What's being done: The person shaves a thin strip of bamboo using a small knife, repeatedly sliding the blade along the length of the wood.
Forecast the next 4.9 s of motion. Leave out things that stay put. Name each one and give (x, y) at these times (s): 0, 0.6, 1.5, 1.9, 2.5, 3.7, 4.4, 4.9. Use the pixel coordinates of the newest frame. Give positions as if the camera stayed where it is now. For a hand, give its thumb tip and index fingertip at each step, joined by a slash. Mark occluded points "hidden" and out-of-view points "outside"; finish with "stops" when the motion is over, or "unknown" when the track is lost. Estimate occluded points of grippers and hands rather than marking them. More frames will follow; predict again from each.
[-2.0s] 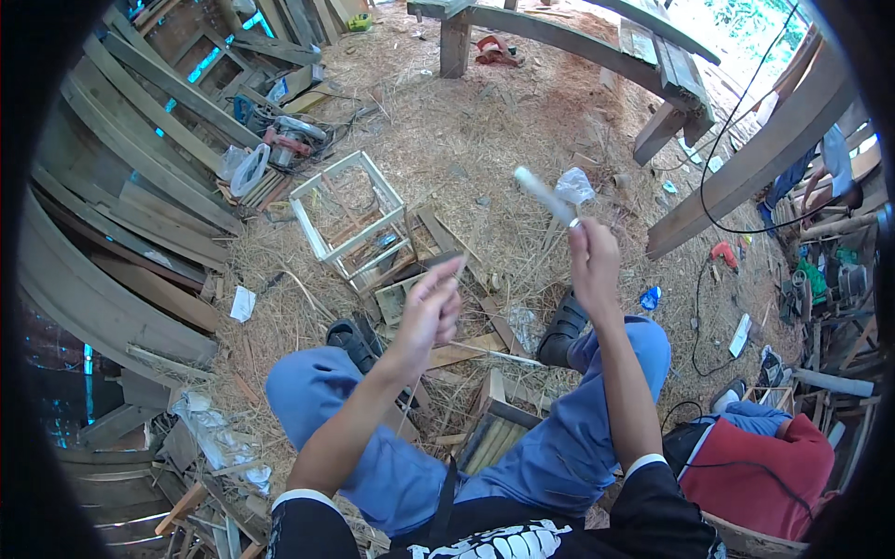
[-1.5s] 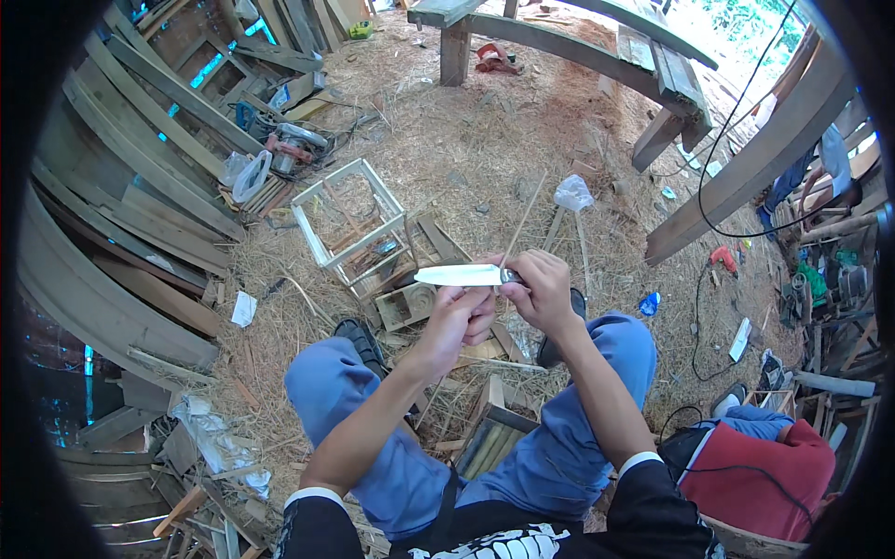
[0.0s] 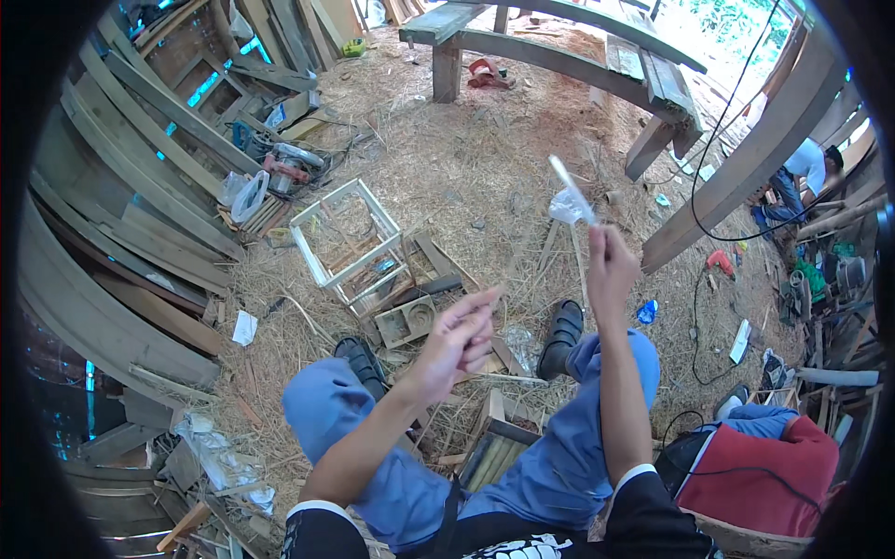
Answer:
small steel knife: (580, 201) (458, 292) (520, 259) (466, 302) (524, 252) (493, 283) (508, 262) (566, 214)
thin bamboo strip: (492, 307) (476, 277) (467, 287) (482, 278) (447, 284) (483, 291) (482, 293) (492, 311)
left hand: (489, 313)/(504, 292) (464, 293)/(473, 269) (458, 305)/(470, 282) (467, 303)/(474, 277) (445, 293)/(454, 277) (472, 302)/(482, 292) (475, 305)/(485, 289) (481, 321)/(493, 304)
right hand: (582, 235)/(587, 244) (479, 306)/(497, 292) (532, 272)/(557, 276) (482, 314)/(507, 295) (540, 263)/(555, 269) (508, 295)/(531, 290) (516, 282)/(541, 276) (551, 249)/(570, 259)

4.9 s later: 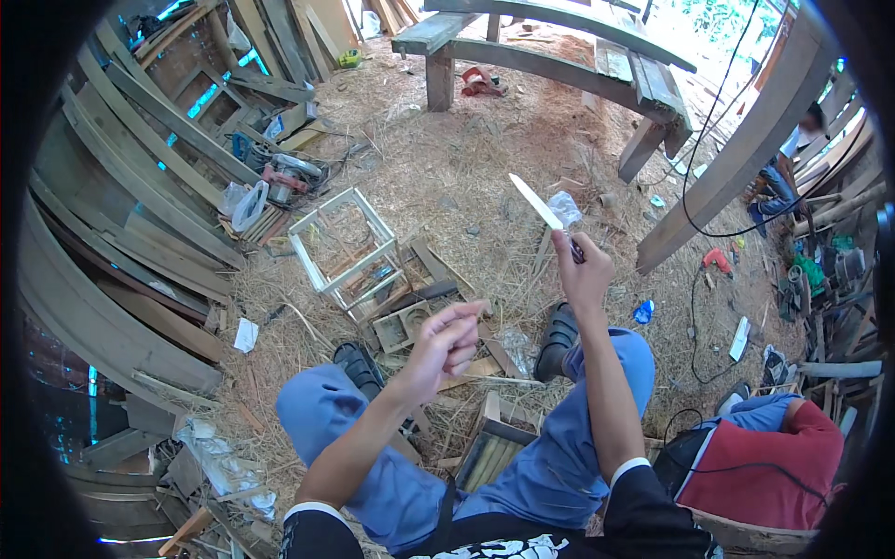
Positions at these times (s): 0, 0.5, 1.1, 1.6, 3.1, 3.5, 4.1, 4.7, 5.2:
small steel knife: (550, 218) (515, 252) (485, 274) (472, 306) (487, 296) (510, 264) (502, 261) (508, 250) (471, 304)
thin bamboo strip: (480, 313) (451, 298) (466, 305) (460, 316) (474, 306) (475, 292) (464, 293) (462, 303) (463, 314)
left hand: (469, 322)/(480, 306) (446, 305)/(456, 285) (455, 314)/(465, 293) (453, 316)/(464, 295) (472, 310)/(480, 289) (471, 306)/(478, 286) (462, 310)/(469, 289) stops
right hand: (536, 251)/(555, 261) (530, 269)/(537, 270) (491, 300)/(504, 286) (502, 298)/(515, 289) (509, 287)/(529, 286) (502, 286)/(526, 287) (497, 287)/(522, 290) (496, 284)/(519, 289) (487, 302)/(506, 300)

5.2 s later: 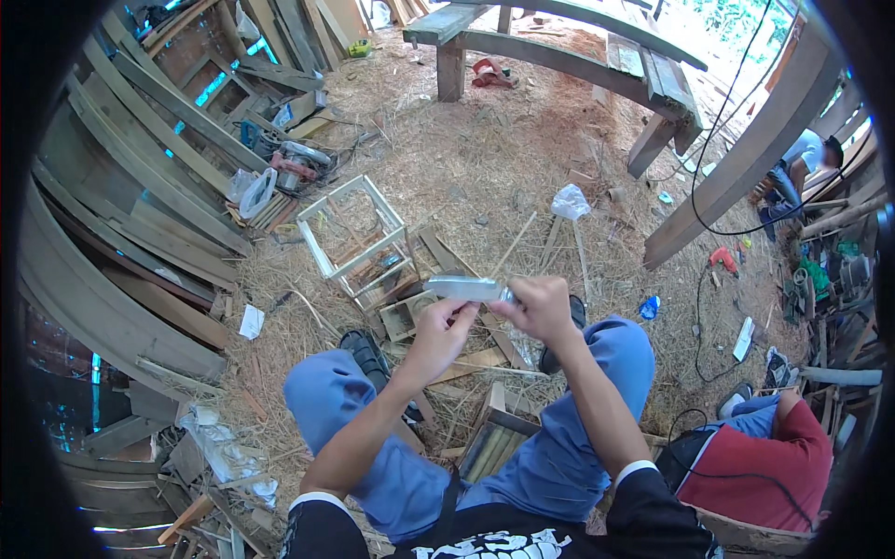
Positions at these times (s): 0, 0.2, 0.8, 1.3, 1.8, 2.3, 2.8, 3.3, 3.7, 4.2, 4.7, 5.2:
small steel knife: (484, 289) (518, 245) (506, 251) (513, 243) (507, 246) (495, 263) (528, 217) (471, 258) (486, 256) (490, 258) (489, 229) (480, 245)
thin bamboo strip: (475, 299) (489, 286) (480, 280) (484, 285) (473, 287) (507, 293) (460, 261) (458, 268) (464, 272) (470, 267) (458, 268) (454, 266)
left hand: (476, 301)/(482, 279) (482, 302)/(486, 279) (476, 297)/(479, 281) (477, 300)/(480, 283) (471, 301)/(476, 287) (489, 314)/(497, 298) (454, 274)/(458, 253) (450, 283)/(458, 264) (458, 286)/(465, 266) (464, 279)/(474, 265) (453, 281)/(461, 263) (449, 282)/(458, 265)
right hand: (500, 288)/(518, 286) (515, 264)/(530, 271) (503, 273)/(528, 279) (514, 261)/(536, 273) (506, 269)/(526, 274) (507, 268)/(526, 276) (532, 243)/(535, 244) (496, 257)/(501, 256) (510, 258)/(514, 253) (511, 262)/(511, 255) (501, 246)/(505, 245) (488, 260)/(493, 255)

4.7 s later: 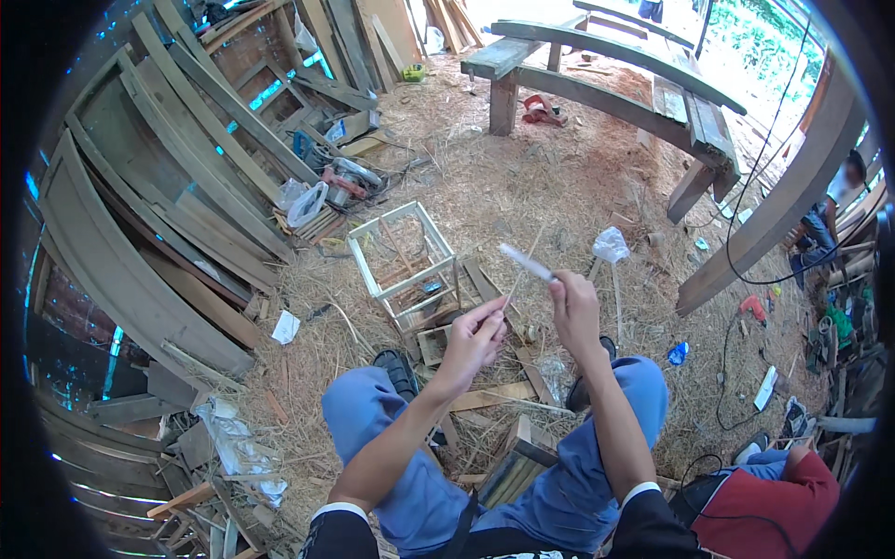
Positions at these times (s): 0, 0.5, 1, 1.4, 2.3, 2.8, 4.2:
small steel knife: (538, 270) (529, 284) (515, 309) (541, 273) (542, 279) (520, 314) (545, 288)
thin bamboo strip: (506, 303) (503, 301) (512, 316) (510, 304) (510, 304) (513, 319) (524, 313)
left hand: (500, 316)/(509, 299) (498, 316)/(506, 301) (505, 324)/(514, 309) (502, 317)/(511, 301) (501, 318)/(511, 303) (509, 320)/(519, 311) (520, 326)/(531, 327)
right hand: (548, 286)/(551, 286) (535, 299)/(539, 294) (528, 316)/(534, 309) (549, 294)/(551, 286) (549, 295)/(551, 291) (554, 298)/(555, 288) (552, 304)/(565, 303)

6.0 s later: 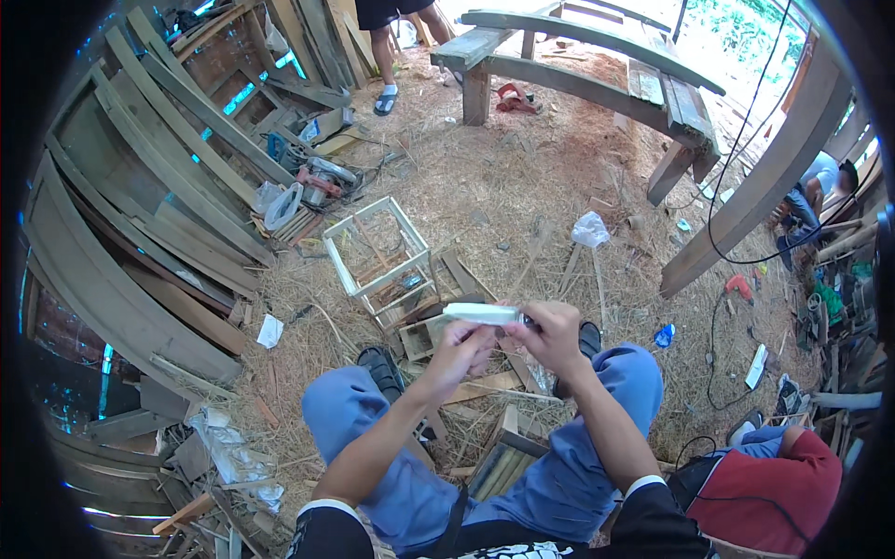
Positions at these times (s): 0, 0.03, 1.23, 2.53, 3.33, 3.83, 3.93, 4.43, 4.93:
small steel knife: (498, 314) (501, 315) (574, 251) (570, 266) (493, 322) (554, 275) (550, 281) (524, 296) (497, 331)
left hand: (491, 325)/(505, 308) (492, 326)/(506, 310) (476, 339)/(489, 319) (492, 343)/(507, 325) (486, 322)/(493, 298) (491, 329)/(500, 306) (491, 331)/(501, 308) (498, 326)/(508, 307) (497, 332)/(507, 313)
right hand: (501, 331)/(517, 315) (501, 331)/(519, 317) (562, 273)/(587, 289) (574, 275)/(587, 287) (502, 330)/(526, 323) (542, 300)/(567, 301) (546, 298)/(570, 303) (524, 309)/(550, 312) (508, 331)/(538, 324)

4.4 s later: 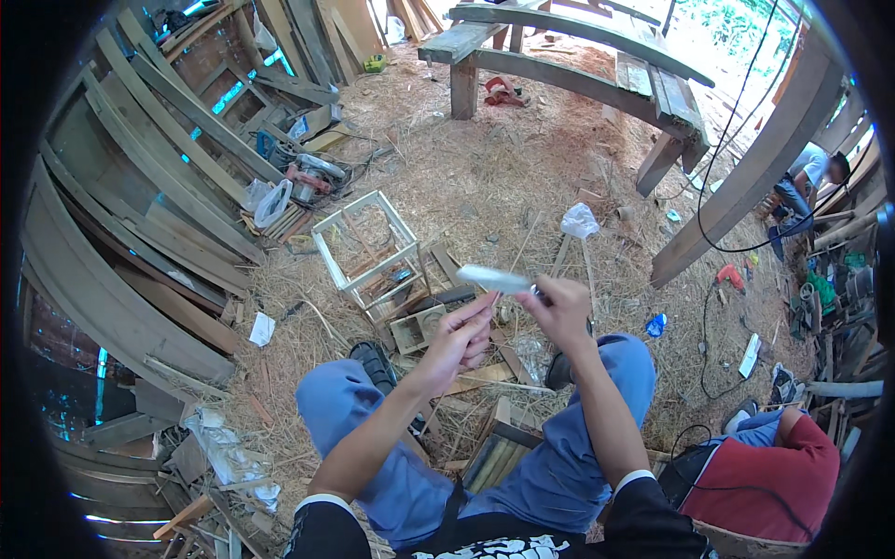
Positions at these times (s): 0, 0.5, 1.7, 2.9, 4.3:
small steel knife: (512, 282) (486, 317) (530, 264) (549, 234) (532, 251)
thin bamboo strip: (496, 298) (493, 308) (473, 286) (490, 297) (477, 312)
left hand: (486, 312)/(496, 293) (485, 318)/(495, 299) (468, 301)/(475, 282) (481, 311)/(491, 290) (470, 317)/(476, 308)
right hand: (512, 295)/(539, 298) (497, 317)/(527, 310) (535, 274)/(545, 280) (534, 264)/(557, 274) (535, 271)/(541, 275)

